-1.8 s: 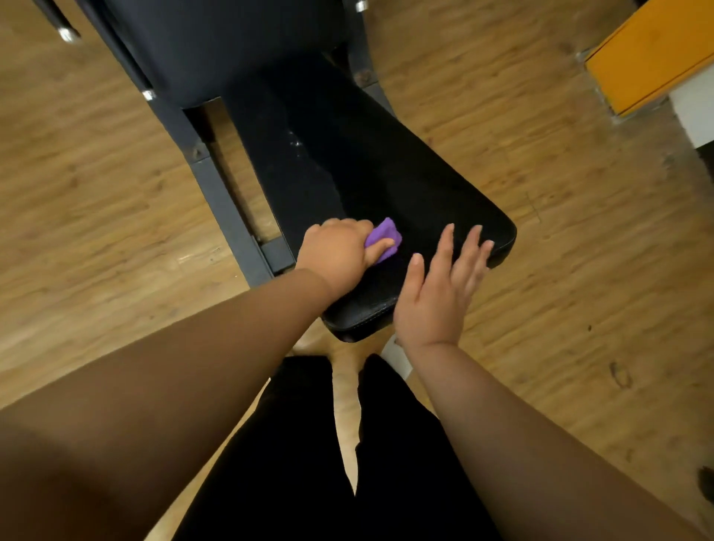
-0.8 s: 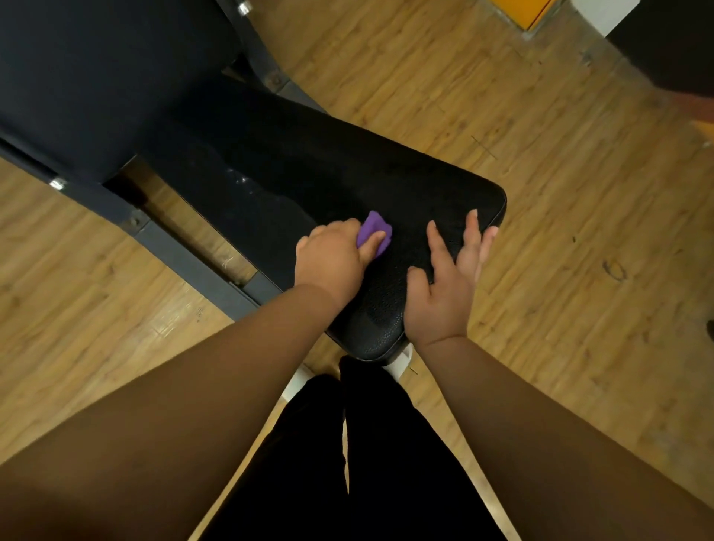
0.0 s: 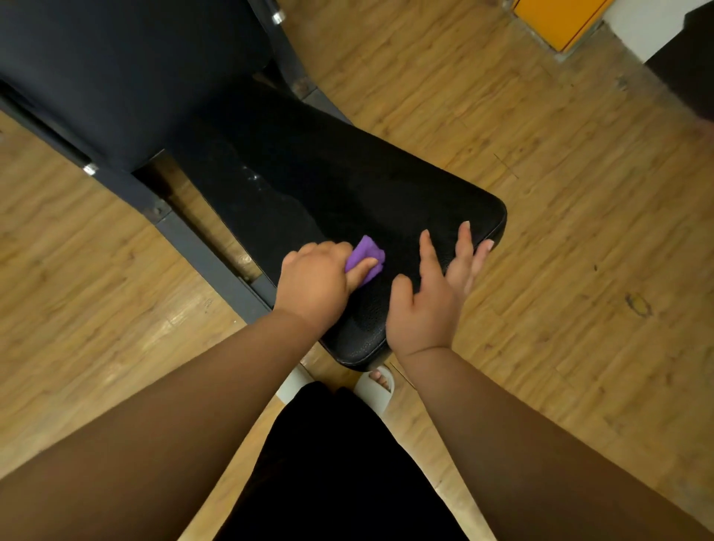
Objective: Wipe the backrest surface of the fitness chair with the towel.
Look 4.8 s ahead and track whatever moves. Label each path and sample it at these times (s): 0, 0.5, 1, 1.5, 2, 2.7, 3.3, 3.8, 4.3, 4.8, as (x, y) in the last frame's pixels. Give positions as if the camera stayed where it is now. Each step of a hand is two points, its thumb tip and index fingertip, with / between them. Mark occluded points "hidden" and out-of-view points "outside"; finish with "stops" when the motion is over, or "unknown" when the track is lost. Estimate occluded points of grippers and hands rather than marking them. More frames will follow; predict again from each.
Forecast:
purple and dark gray towel: (364, 260) (360, 261) (346, 267) (341, 256) (339, 241) (344, 253) (343, 232) (334, 238) (314, 233) (312, 217)
left hand: (370, 257)/(348, 267) (370, 263)/(344, 271) (352, 268)/(334, 275) (343, 255)/(327, 261) (338, 241)/(321, 246) (352, 246)/(342, 246) (348, 219)/(338, 228) (340, 227)/(327, 237) (316, 222)/(307, 233) (316, 207)/(306, 215)
right hand: (407, 270)/(423, 230) (400, 266)/(418, 233) (378, 262)/(425, 229) (350, 266)/(400, 240) (353, 268)/(402, 249) (354, 269)/(404, 247) (354, 269)/(404, 247) (350, 270)/(395, 245) (326, 232)/(347, 187) (321, 213)/(331, 175)

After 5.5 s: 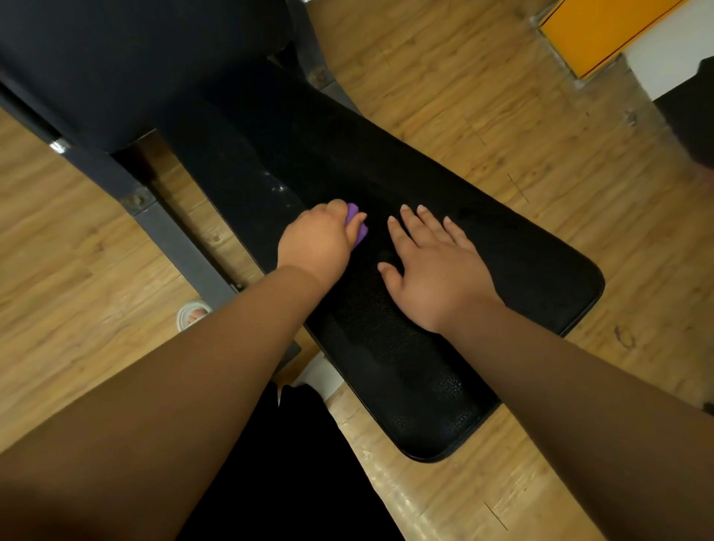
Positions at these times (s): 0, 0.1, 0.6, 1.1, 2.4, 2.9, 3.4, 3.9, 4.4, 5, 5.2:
purple and dark gray towel: (355, 223) (366, 244) (358, 243) (352, 248) (321, 217) (308, 209) (304, 195) (313, 190) (309, 186) (315, 204) (314, 205)
left hand: (363, 212)/(345, 226) (371, 235)/(351, 242) (365, 233)/(346, 238) (358, 234)/(339, 240) (320, 194)/(310, 216) (308, 185)/(297, 205) (314, 200)/(311, 172) (312, 194)/(313, 161) (305, 200)/(316, 162) (308, 222)/(323, 197) (309, 212)/(313, 187)
right hand: (382, 255)/(391, 207) (381, 255)/(390, 207) (381, 256)/(390, 208) (373, 254)/(380, 201) (325, 209)/(328, 168) stops

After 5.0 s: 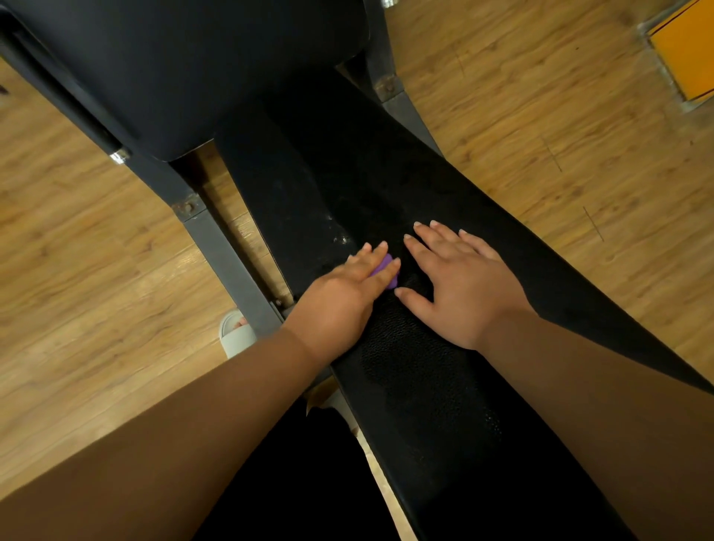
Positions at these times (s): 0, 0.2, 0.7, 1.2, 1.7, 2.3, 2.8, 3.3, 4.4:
purple and dark gray towel: (384, 271) (386, 278) (386, 275) (369, 285) (363, 259) (368, 233) (362, 253) (364, 235) (364, 224)
left hand: (375, 293)/(394, 262) (379, 288)/(386, 253) (387, 243)/(384, 253) (378, 278)/(381, 260) (376, 280)/(362, 232) (363, 249)/(367, 209) (372, 247)/(352, 229) (370, 254)/(370, 207) (353, 229)/(361, 192)
right hand: (396, 280)/(404, 227) (395, 281)/(403, 226) (385, 281)/(392, 223) (389, 276)/(374, 263) (388, 246)/(391, 208) (385, 244)/(385, 209) (385, 242)/(384, 207) (385, 242)/(384, 207) (383, 242)/(386, 201)

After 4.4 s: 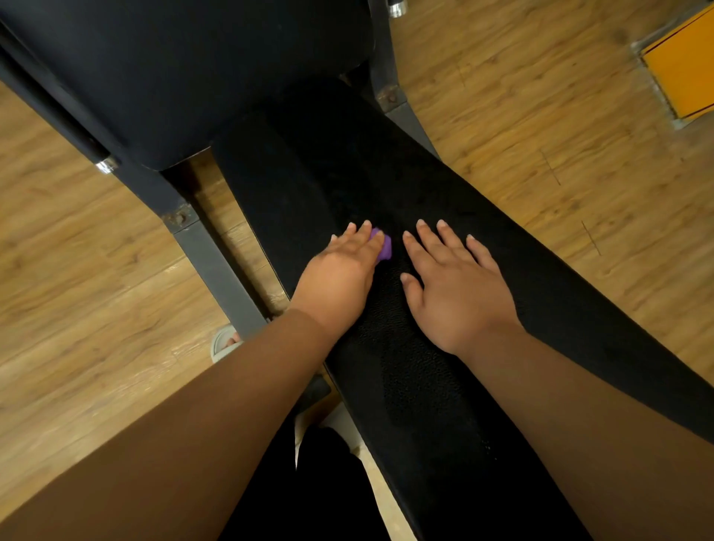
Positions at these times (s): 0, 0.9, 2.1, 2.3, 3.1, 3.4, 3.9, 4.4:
purple and dark gray towel: (380, 245) (367, 222) (349, 223) (354, 207) (349, 222) (350, 216) (341, 193) (325, 194)
left hand: (368, 251)/(378, 211) (353, 232)/(365, 197) (329, 239)/(339, 223) (330, 222)/(346, 200) (318, 241)/(342, 212) (327, 236)/(341, 214) (319, 211)/(334, 187) (300, 215)/(318, 188)
right hand: (405, 267)/(406, 222) (380, 230)/(382, 186) (372, 223)/(373, 185) (371, 224)/(372, 182) (371, 219)/(373, 184) (371, 224)/(372, 183) (350, 201)/(353, 161) (333, 182)/(337, 150)

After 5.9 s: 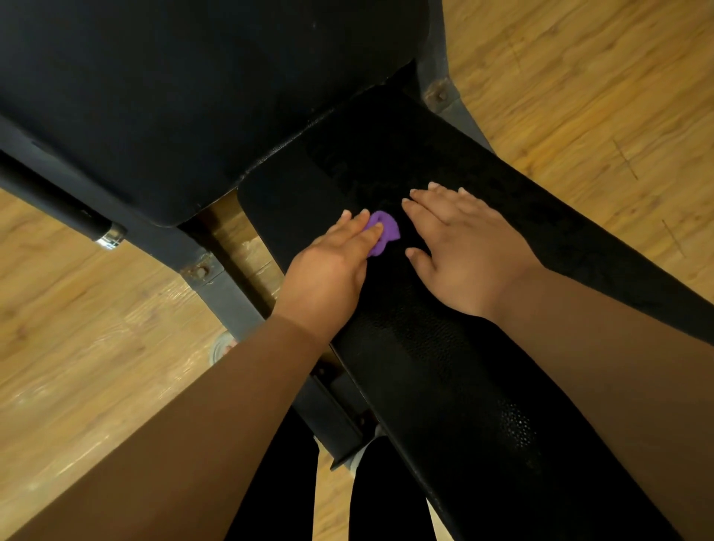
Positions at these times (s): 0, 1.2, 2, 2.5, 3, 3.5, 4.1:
purple and dark gray towel: (380, 232) (351, 178) (349, 188) (333, 168) (327, 158) (320, 156) (322, 141)
left hand: (356, 261)/(370, 224) (333, 188)/(345, 154) (322, 222)/(336, 191) (318, 185)/(328, 148) (298, 187)/(314, 159) (291, 182)/(309, 154) (303, 149)/(316, 121)
right hand: (406, 242)/(402, 189) (370, 206)/(369, 158) (368, 206)/(367, 158) (340, 190)/(345, 140) (335, 184)/(343, 136) stops

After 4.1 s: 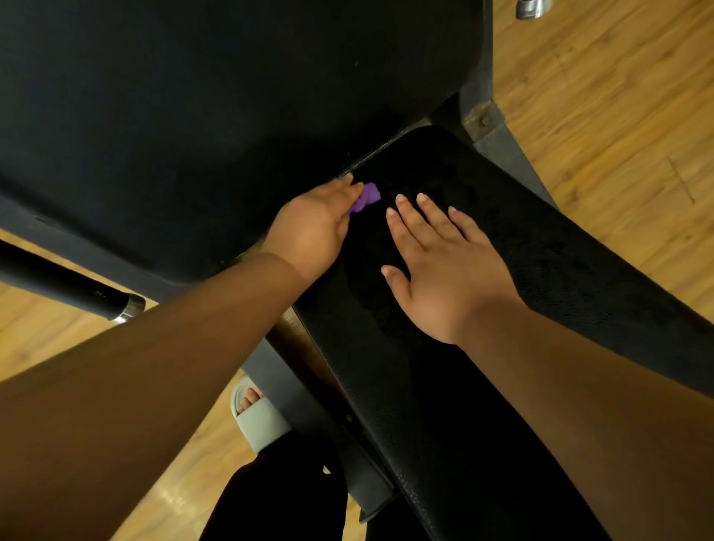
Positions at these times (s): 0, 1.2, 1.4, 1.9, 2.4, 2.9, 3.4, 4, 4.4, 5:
purple and dark gray towel: (364, 197) (359, 212) (358, 213) (344, 239) (333, 249) (327, 281) (327, 278) (314, 306) (303, 302) (335, 289)
left hand: (343, 208)/(356, 174) (343, 230)/(358, 196) (342, 225)/(357, 191) (324, 254)/(348, 229) (331, 270)/(351, 237) (326, 296)/(345, 267) (331, 295)/(349, 262) (298, 311)/(303, 262) (285, 281)/(306, 248) (290, 273)/(302, 231)
right hand: (385, 255)/(392, 196) (379, 263)/(367, 212) (378, 266)/(364, 216) (363, 291)/(362, 237) (355, 332)/(355, 270) (355, 332)/(354, 273) (353, 334)/(354, 274) (323, 306)/(322, 303) (297, 323)/(312, 299) (335, 299)/(323, 266)

